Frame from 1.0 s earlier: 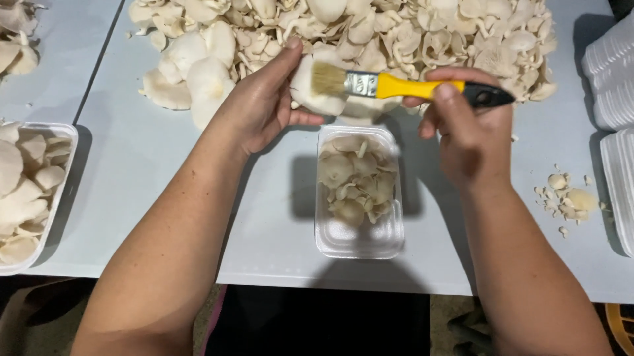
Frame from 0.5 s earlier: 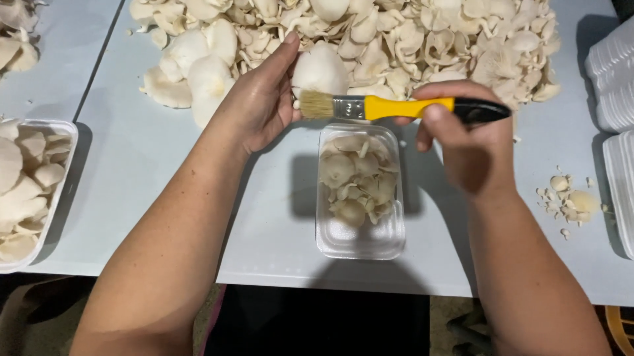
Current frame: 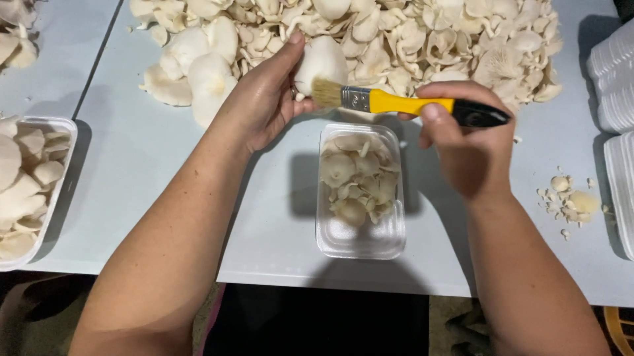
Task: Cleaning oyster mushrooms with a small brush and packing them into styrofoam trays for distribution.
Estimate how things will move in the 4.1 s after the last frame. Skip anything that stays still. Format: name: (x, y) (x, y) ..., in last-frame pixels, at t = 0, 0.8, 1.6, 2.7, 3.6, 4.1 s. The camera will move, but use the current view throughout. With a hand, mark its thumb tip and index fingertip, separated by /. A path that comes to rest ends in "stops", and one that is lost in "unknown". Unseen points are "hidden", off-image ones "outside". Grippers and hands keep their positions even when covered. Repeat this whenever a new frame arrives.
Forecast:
yellow and black paintbrush: (408, 105) (388, 118) (389, 121) (427, 99) (429, 88) (458, 70)
white oyster mushroom: (322, 66) (313, 51) (314, 51) (317, 58) (323, 71) (321, 75)
left hand: (300, 37)/(327, 40) (296, 41)/(308, 39) (292, 38)/(310, 34) (317, 72)/(317, 57) (329, 101)/(333, 66) (330, 93)/(325, 74)
right hand: (434, 107)/(425, 97) (408, 127)/(403, 113) (409, 131)/(402, 116) (445, 99)/(438, 95) (466, 83)/(456, 77) (488, 68)/(480, 63)

